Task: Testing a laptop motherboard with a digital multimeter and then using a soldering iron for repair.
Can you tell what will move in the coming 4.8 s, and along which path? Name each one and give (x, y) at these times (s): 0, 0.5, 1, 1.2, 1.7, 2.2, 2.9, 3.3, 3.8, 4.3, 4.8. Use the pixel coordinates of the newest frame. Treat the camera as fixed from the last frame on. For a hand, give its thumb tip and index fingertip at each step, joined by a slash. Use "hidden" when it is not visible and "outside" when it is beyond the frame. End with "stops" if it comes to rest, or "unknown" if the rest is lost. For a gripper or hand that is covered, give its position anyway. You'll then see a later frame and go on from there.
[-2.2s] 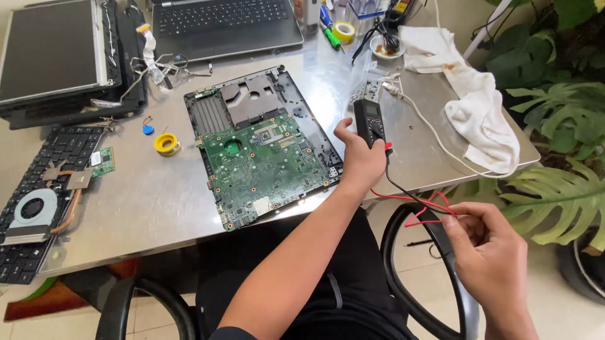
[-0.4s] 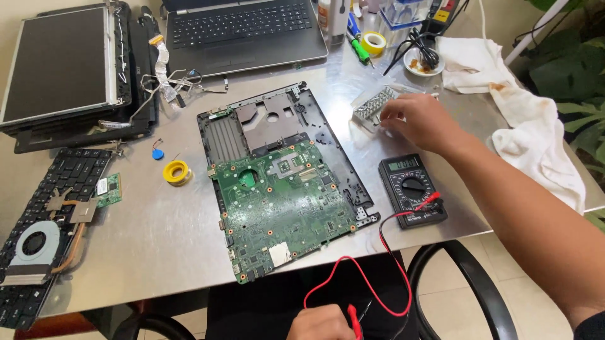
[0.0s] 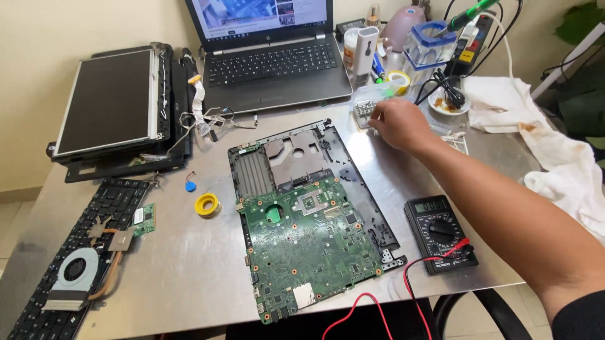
red test probe with lead: outside outside (432, 315) (463, 297) (448, 279) (432, 256) outside outside outside outside outside
right hand: (370, 123)/(373, 120) (391, 293)/(354, 279) (439, 318)/(444, 325) (494, 315)/(471, 292) (481, 314)/(468, 290) (442, 289)/(434, 270) outside/(458, 330) outside outside outside outside

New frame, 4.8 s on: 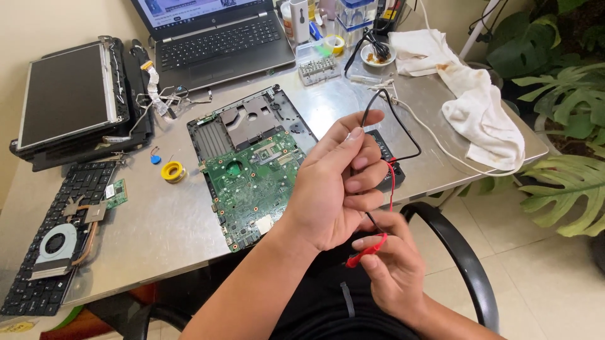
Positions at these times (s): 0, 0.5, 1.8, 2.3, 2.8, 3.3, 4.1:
red test probe with lead: (365, 253) (424, 220) (386, 211) (383, 188) (385, 177) (379, 147) (400, 189)
black test probe with lead: (374, 223) (384, 233) (407, 194) (389, 199) (404, 186) (393, 158) (409, 197)
left hand: (361, 132)/(378, 116) (380, 185)/(368, 130) (374, 221)/(390, 205) (366, 198)/(381, 183) (364, 178)/(365, 172) (368, 160)/(382, 160) (402, 196)/(389, 159)
right hand: (367, 256)/(355, 249) (445, 212)/(422, 214) (392, 202)/(396, 198) (422, 196)/(436, 189) (406, 189)/(413, 180) (531, 162)/(526, 141) (404, 189)/(408, 193)

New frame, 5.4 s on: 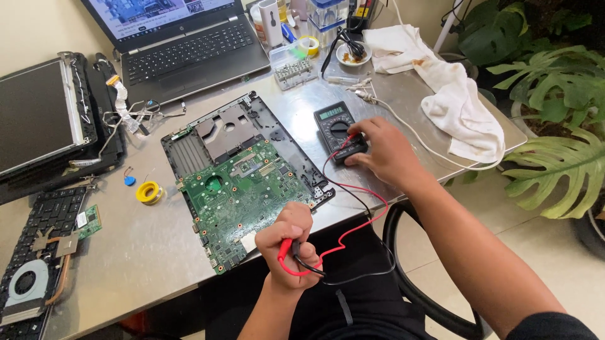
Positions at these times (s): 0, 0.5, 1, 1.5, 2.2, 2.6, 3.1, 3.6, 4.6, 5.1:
black digital multimeter: (340, 131) (324, 116) (323, 113) (323, 113) (323, 113) (323, 113) (323, 113) (323, 113) (314, 107) (313, 103)
red test probe with lead: (285, 250) (307, 232) (317, 178) (356, 203) (298, 299) (185, 248) (149, 157) (163, 176) (202, 182) (193, 180)
black test probe with lead: (296, 251) (302, 235) (330, 184) (361, 195) (341, 169) (292, 138) (242, 112) (232, 133) (303, 104) (305, 107)
left hand: (311, 248)/(298, 237) (298, 220)/(304, 216) (314, 189)/(311, 179) (336, 202)/(339, 194) (289, 283)/(292, 286) (192, 235)/(188, 233) (160, 161)/(147, 151) (173, 179)/(157, 170) (208, 181)/(202, 182) (202, 177)/(198, 177)
right hand: (347, 165)/(350, 134) (333, 128)/(332, 101) (358, 179)/(355, 163) (352, 211)/(340, 178) (353, 165)/(356, 130) (303, 134)/(296, 132) (245, 115)/(246, 101) (224, 135)/(221, 121) (284, 107)/(296, 100) (285, 118)/(302, 104)

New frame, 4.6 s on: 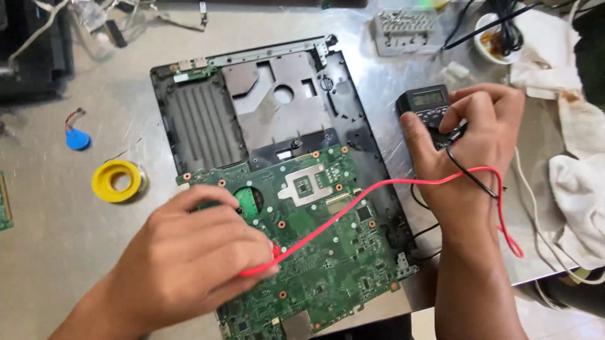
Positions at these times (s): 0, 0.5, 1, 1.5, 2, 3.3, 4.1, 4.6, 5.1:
black digital multimeter: (430, 118) (445, 121) (246, 308) outside outside outside (154, 298) (171, 285) (171, 285)
red test probe with lead: (263, 263) (252, 267) outside outside outside outside outside outside outside
black test probe with lead: (456, 136) (472, 156) outside outside outside outside (398, 228) (352, 220) (395, 265)
left hand: (276, 265)/(262, 262) (272, 266)/(262, 261) outside outside outside outside (171, 336)/outside outside outside
right hand: (408, 118)/(447, 124) (410, 145)/(475, 151) outside outside outside outside (398, 247)/(387, 226) (356, 220)/(354, 201) (394, 268)/(399, 254)

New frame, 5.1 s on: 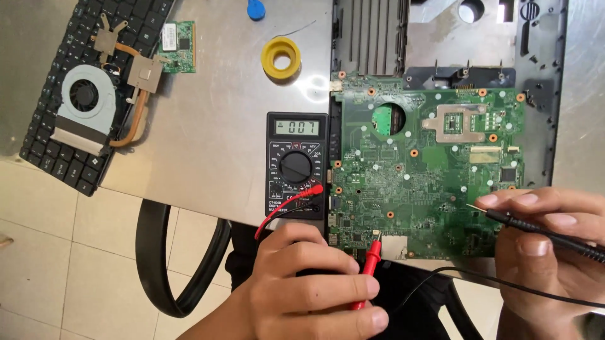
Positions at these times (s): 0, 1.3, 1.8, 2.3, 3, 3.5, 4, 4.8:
red test probe with lead: (368, 272) (384, 316) (377, 269) (389, 240) (391, 243) (390, 246) (385, 250) (386, 250)
black test probe with lead: (539, 231) (527, 235) (550, 212) (495, 218) (497, 228) (496, 227) (484, 218) (489, 220)
left hand: (360, 315)/(383, 314) (382, 319)/(409, 309) (393, 237)/(405, 234) (409, 242)/(405, 231) (412, 241)/(410, 237) (413, 245)/(409, 239) (407, 245)/(407, 238) (408, 244)/(405, 239)
right hand: (535, 234)/(554, 223) (527, 239)/(549, 229) (526, 210)/(558, 209) (481, 230)/(490, 221) (479, 237)/(498, 232) (470, 234)/(488, 230) (478, 225)/(484, 214) (477, 226)/(482, 222)

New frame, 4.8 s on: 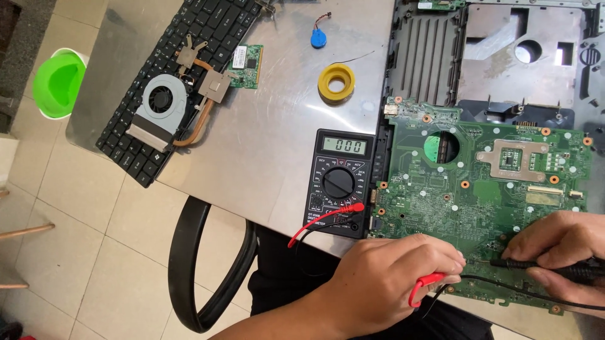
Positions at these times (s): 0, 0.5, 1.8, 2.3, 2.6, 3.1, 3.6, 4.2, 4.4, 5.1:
black digital multimeter: (338, 183) (338, 183) (338, 183) (338, 183) (338, 183) (338, 183) (327, 179) (324, 175) (319, 179) (316, 207)
red test probe with lead: (432, 279) (433, 280) (432, 291) (433, 294) (434, 291) outside (278, 212) (294, 214) (291, 214) (194, 302)
black test probe with lead: (546, 267) (551, 268) (566, 271) (565, 270) (561, 269) (438, 233) (347, 206) (411, 218) (446, 225) outside
left hand: (457, 276)/(455, 269) (455, 274)/(457, 270) (453, 271)/(467, 281) (452, 269)/(470, 282) (447, 268)/(467, 283) outside (311, 226)/(273, 207) (325, 231)/(285, 209) (325, 232)/(297, 157) (225, 308)/(220, 310)
right hand: (532, 272)/(539, 269) (531, 274)/(541, 269) (534, 270)/(564, 275) (534, 271)/(560, 277) (533, 271)/(558, 276) (560, 257)/(554, 257) (345, 191)/(355, 183) (349, 187)/(340, 196) (353, 192)/(347, 195) outside/(540, 318)

